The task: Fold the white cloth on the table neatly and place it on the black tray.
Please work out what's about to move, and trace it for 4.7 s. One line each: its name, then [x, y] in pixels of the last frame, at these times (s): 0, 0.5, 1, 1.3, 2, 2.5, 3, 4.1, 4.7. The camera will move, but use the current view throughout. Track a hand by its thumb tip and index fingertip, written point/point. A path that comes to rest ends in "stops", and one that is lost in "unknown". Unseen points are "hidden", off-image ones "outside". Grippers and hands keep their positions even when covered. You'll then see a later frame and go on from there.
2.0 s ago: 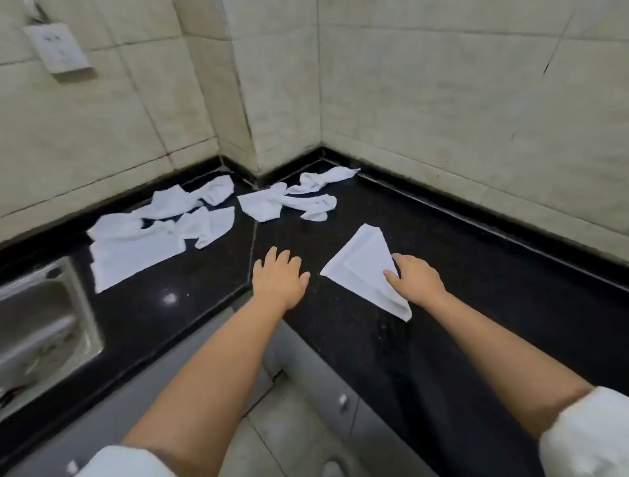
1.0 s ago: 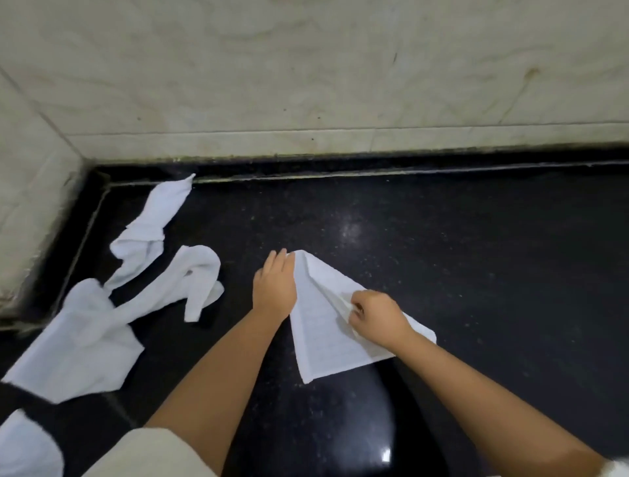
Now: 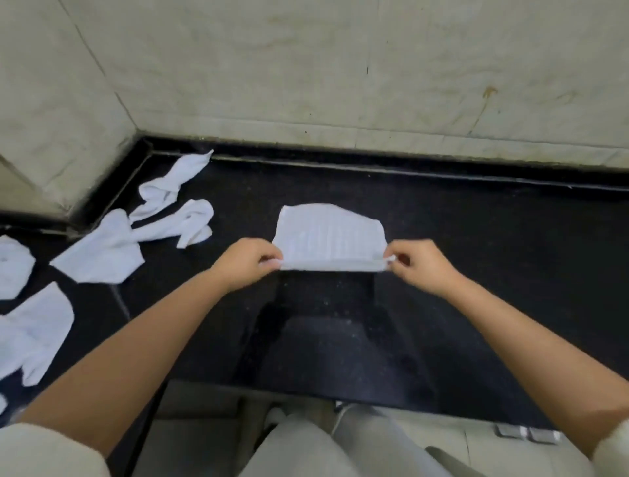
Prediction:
white square cloth: [329, 239] [321, 322] [324, 308] [323, 310] [338, 242] [335, 317] [337, 317] [299, 306] [302, 315]
left hand: [279, 261]/[280, 262] [271, 334]/[274, 336] [269, 275]/[269, 282] [263, 282]/[263, 284] [273, 251]/[274, 256] [258, 341]/[278, 322] [334, 321]/[327, 288] [247, 314]/[243, 296] [281, 282]/[287, 275]
right hand: [393, 261]/[385, 261] [385, 337]/[385, 346] [384, 278]/[374, 283] [381, 284]/[377, 291] [412, 259]/[401, 255] [398, 342]/[399, 340] [392, 336]/[398, 344] [271, 321]/[278, 313] [325, 284]/[310, 281]

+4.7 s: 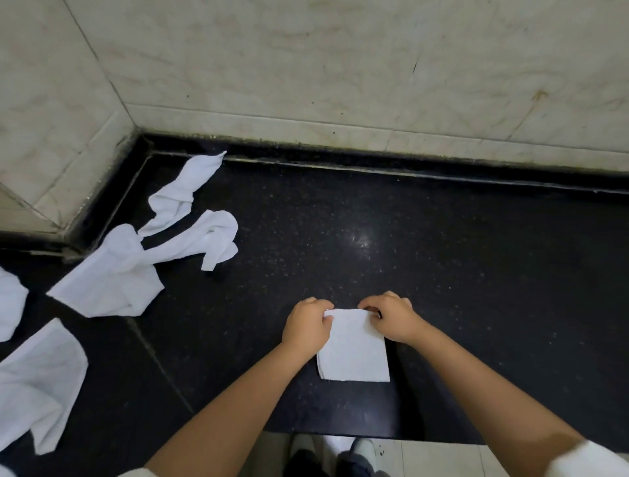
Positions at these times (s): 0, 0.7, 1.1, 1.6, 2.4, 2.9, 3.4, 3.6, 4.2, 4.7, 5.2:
white square cloth: [353, 345] [354, 340] [354, 337] outside outside outside outside outside hidden hidden hidden
left hand: [328, 310]/[330, 299] [344, 376]/[339, 366] [344, 405]/[335, 379] outside outside outside outside outside outside unknown
right hand: [376, 310]/[355, 304] [380, 386]/[371, 371] [386, 363]/[373, 356] outside outside outside outside outside outside unknown

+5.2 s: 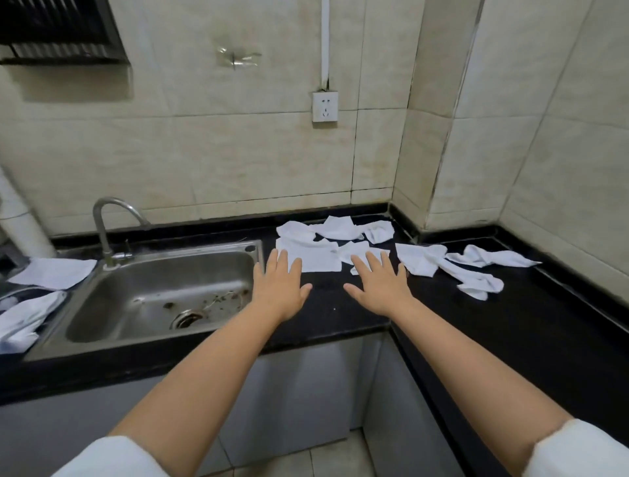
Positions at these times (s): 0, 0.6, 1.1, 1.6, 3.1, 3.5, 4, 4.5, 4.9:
white square cloth: [360, 253] [360, 253] [363, 255] [381, 252] [539, 427] [540, 429] [595, 398] [558, 426] [557, 428]
left hand: [309, 280]/[297, 254] [331, 257]/[331, 245] [335, 258]/[342, 255] [380, 229]/[375, 239] [519, 362]/[513, 365] [516, 364]/[519, 365] [516, 353]/[516, 358] [529, 388]/[545, 387] [553, 426]/[565, 403]
right hand: [344, 281]/[352, 251] [356, 263]/[365, 258] [367, 266]/[366, 272] [415, 265]/[415, 272] outside outside outside outside outside

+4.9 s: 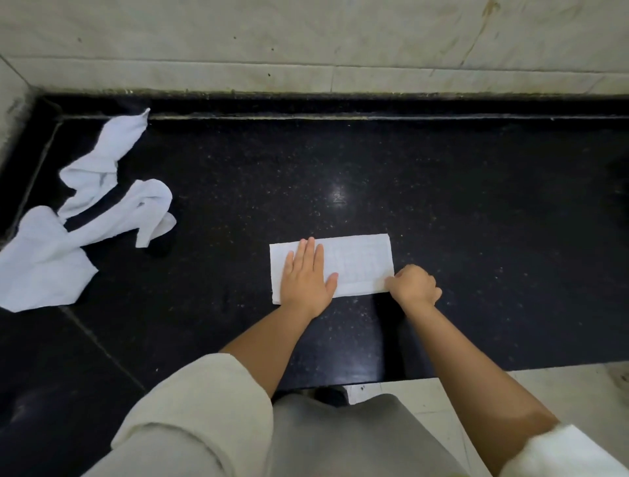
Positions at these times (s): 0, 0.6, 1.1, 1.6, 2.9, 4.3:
white square cloth: [334, 266] [303, 266] [298, 268] [299, 266] outside outside
left hand: [332, 268]/[315, 239] [224, 281]/[208, 260] [244, 299]/[242, 289] [293, 332]/[287, 311] outside outside
right hand: [396, 281]/[396, 284] [285, 292]/[279, 288] [285, 304]/[277, 285] [330, 287]/[328, 289] outside outside

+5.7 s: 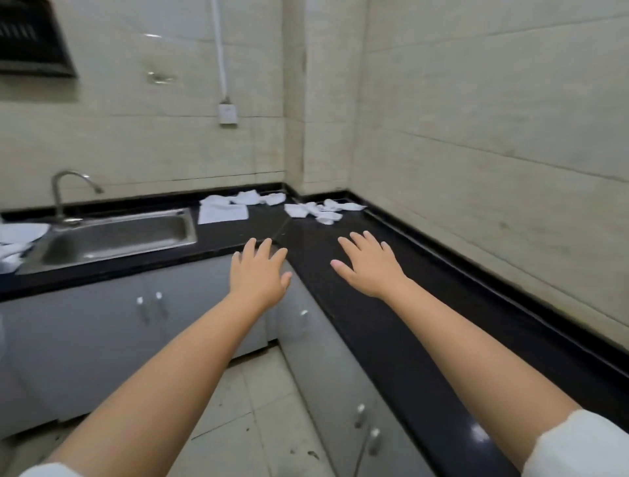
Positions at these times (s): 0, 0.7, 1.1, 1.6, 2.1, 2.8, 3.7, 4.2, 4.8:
white square cloth: [223, 213] [223, 213] [223, 213] [224, 211] [229, 204] [338, 222] [346, 269] [348, 265] [354, 260]
left hand: [290, 266]/[284, 242] [205, 205]/[202, 198] [200, 196]/[201, 193] [206, 223]/[208, 225] [210, 215]/[211, 215] [314, 225]/[315, 231] [344, 252]/[344, 256] [347, 248]/[347, 252] [327, 255]/[336, 258]
right hand: [334, 259]/[341, 236] [239, 202]/[244, 194] [229, 194]/[236, 192] [248, 219]/[246, 220] [255, 210]/[256, 212] [343, 254]/[345, 254] [381, 282]/[377, 287] [380, 276]/[380, 280] [357, 288]/[358, 289]

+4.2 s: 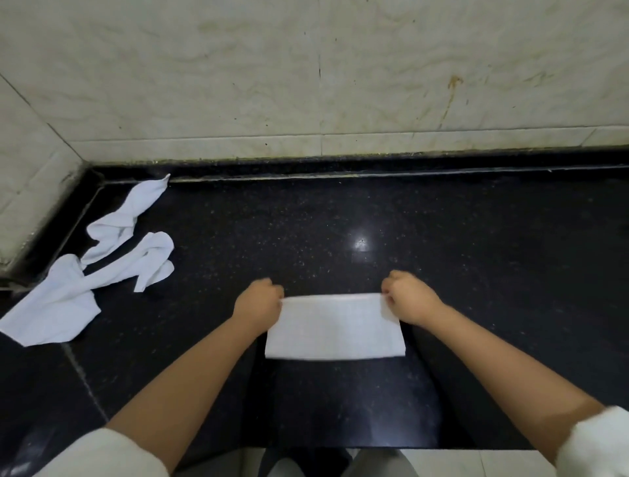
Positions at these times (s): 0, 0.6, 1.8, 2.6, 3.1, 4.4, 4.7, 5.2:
white square cloth: [335, 327] [331, 308] [297, 307] [288, 311] [294, 304] hidden outside outside
left hand: [277, 293]/[277, 295] [269, 344]/[281, 326] [221, 337]/[206, 314] [254, 342]/[256, 330] [280, 365]/[278, 350] outside outside outside
right hand: [393, 291]/[387, 291] [389, 342]/[387, 340] [282, 329]/[279, 329] [319, 365]/[301, 344] [330, 318]/[324, 317] unknown

